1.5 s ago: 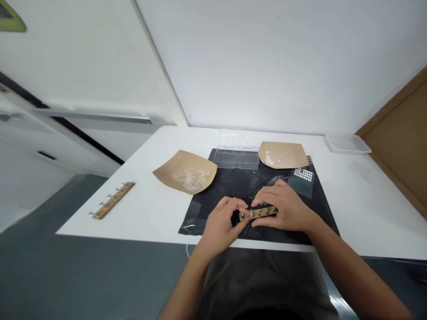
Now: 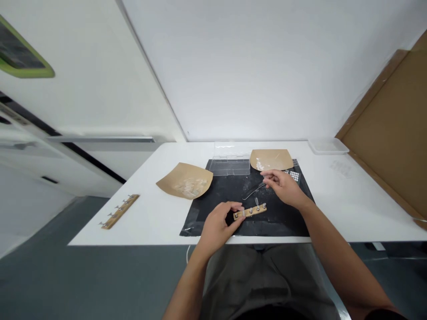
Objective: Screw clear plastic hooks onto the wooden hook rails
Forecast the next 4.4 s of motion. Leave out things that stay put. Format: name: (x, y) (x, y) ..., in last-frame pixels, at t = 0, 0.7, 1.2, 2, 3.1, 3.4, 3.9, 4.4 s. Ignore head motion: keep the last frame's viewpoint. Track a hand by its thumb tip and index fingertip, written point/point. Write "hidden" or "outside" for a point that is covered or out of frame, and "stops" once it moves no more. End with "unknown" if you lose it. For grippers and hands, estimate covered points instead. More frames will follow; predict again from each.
small clear plastic hook: (264, 180) (256, 205) (251, 209) (251, 208) (252, 206) (252, 208) stops
left hand: (243, 216)/(242, 208) (241, 214)/(241, 210) (242, 215)/(242, 207) (246, 214)/(249, 214) (248, 213)/(251, 202) stops
right hand: (264, 180)/(260, 176) (252, 216)/(253, 204) (246, 219)/(249, 205) (248, 219)/(247, 206) (251, 211)/(249, 201) (251, 211)/(248, 203) (251, 210)/(248, 201) (249, 211)/(246, 204)

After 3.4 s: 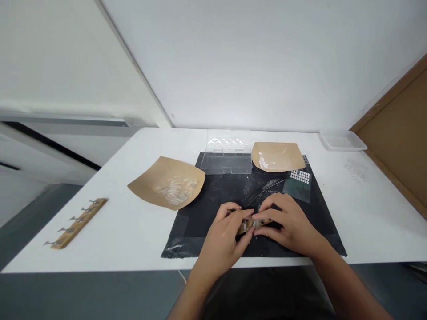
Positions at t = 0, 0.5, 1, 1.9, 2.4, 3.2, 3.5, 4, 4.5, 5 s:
left hand: (250, 226)/(254, 214) (250, 224)/(254, 220) (249, 224)/(253, 216) (248, 223)/(250, 220) (248, 224)/(251, 219) (246, 222)/(248, 218) (246, 223)/(248, 222) (249, 223)/(248, 221) (250, 223)/(250, 220) (254, 227)/(250, 217)
right hand: (256, 230)/(253, 218) (257, 228)/(253, 217) (253, 228)/(249, 220) (251, 230)/(249, 218) (253, 228)/(260, 232) (255, 225)/(259, 235) (255, 225)/(260, 234) (254, 231)/(256, 226) (270, 205)/(263, 205) (267, 205)/(266, 208)

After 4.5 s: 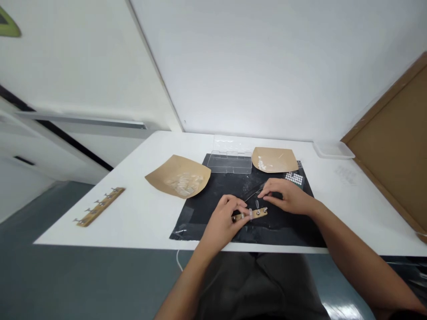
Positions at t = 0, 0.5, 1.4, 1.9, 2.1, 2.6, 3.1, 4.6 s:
small clear plastic hook: (257, 204) (261, 200) (258, 208) (255, 212) (255, 216) (254, 218) (255, 217) (259, 207)
left hand: (247, 215)/(247, 211) (251, 218)/(248, 208) (250, 213)/(255, 207) (251, 214)/(254, 212) (251, 217)/(253, 215) (252, 217)/(254, 215) (252, 218)/(253, 217) (252, 215)/(250, 205)
right hand: (265, 198)/(259, 198) (263, 200)/(262, 202) (260, 213)/(258, 206) (257, 220)/(254, 210) (256, 229)/(253, 213) (254, 230)/(252, 215) (254, 228)/(250, 215) (258, 211)/(257, 201)

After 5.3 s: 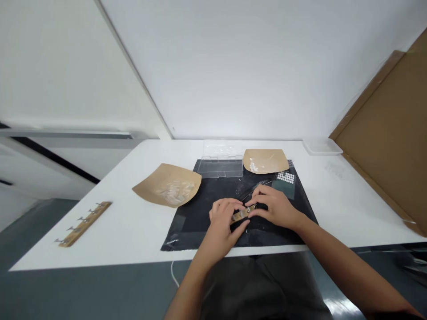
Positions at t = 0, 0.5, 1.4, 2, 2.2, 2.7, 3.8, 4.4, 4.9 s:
left hand: (245, 219)/(245, 210) (248, 218)/(253, 210) (251, 211)/(251, 216) (250, 211)/(253, 215) (250, 212)/(254, 214) (249, 213)/(254, 211) (251, 214)/(248, 207) (249, 211)/(242, 201) (250, 213)/(247, 206)
right hand: (248, 214)/(245, 206) (248, 220)/(244, 203) (259, 196)/(259, 185) (259, 196)/(259, 184) (259, 197)/(258, 184) (258, 198)/(258, 185) (262, 193)/(256, 196) (252, 197)/(248, 191) (258, 195)/(258, 195)

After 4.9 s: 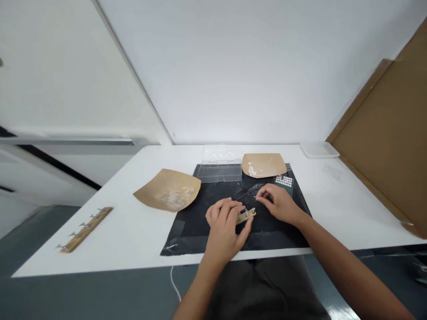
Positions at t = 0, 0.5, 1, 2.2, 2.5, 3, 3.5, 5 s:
small clear plastic hook: (257, 197) (260, 192) (264, 193) (252, 205) stops
left hand: (248, 216)/(246, 210) (253, 212)/(255, 205) (251, 198)/(257, 201) (251, 207)/(255, 207) (251, 209)/(255, 207) (252, 209)/(253, 208) (251, 209)/(250, 209) (252, 204)/(252, 206)
right hand: (257, 198)/(257, 199) (258, 194)/(254, 186) (263, 198)/(258, 192) (254, 210)/(249, 205) (253, 210)/(249, 204) (255, 208)/(251, 202) (255, 210)/(251, 203) (251, 213)/(251, 206)

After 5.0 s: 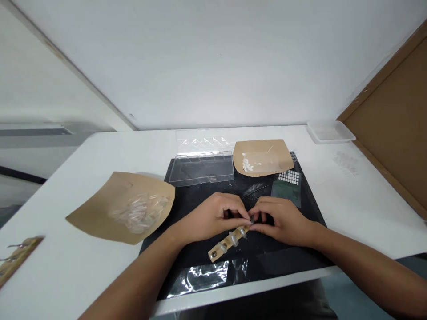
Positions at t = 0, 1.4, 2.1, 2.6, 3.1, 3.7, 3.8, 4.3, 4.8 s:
left hand: (251, 224)/(251, 224) (240, 219)/(241, 218) (243, 217)/(244, 218) (244, 221)/(245, 224) (245, 221)/(247, 224) (242, 217)/(246, 216) (242, 216)/(244, 213) (240, 212)/(242, 204) (238, 211)/(242, 208)
right hand: (250, 230)/(249, 219) (249, 234)/(239, 219) (249, 231)/(242, 219) (249, 231)/(244, 220) (248, 235)/(244, 221) (251, 238)/(248, 219) (251, 238)/(250, 225) (253, 232)/(249, 232) (253, 228)/(256, 237)

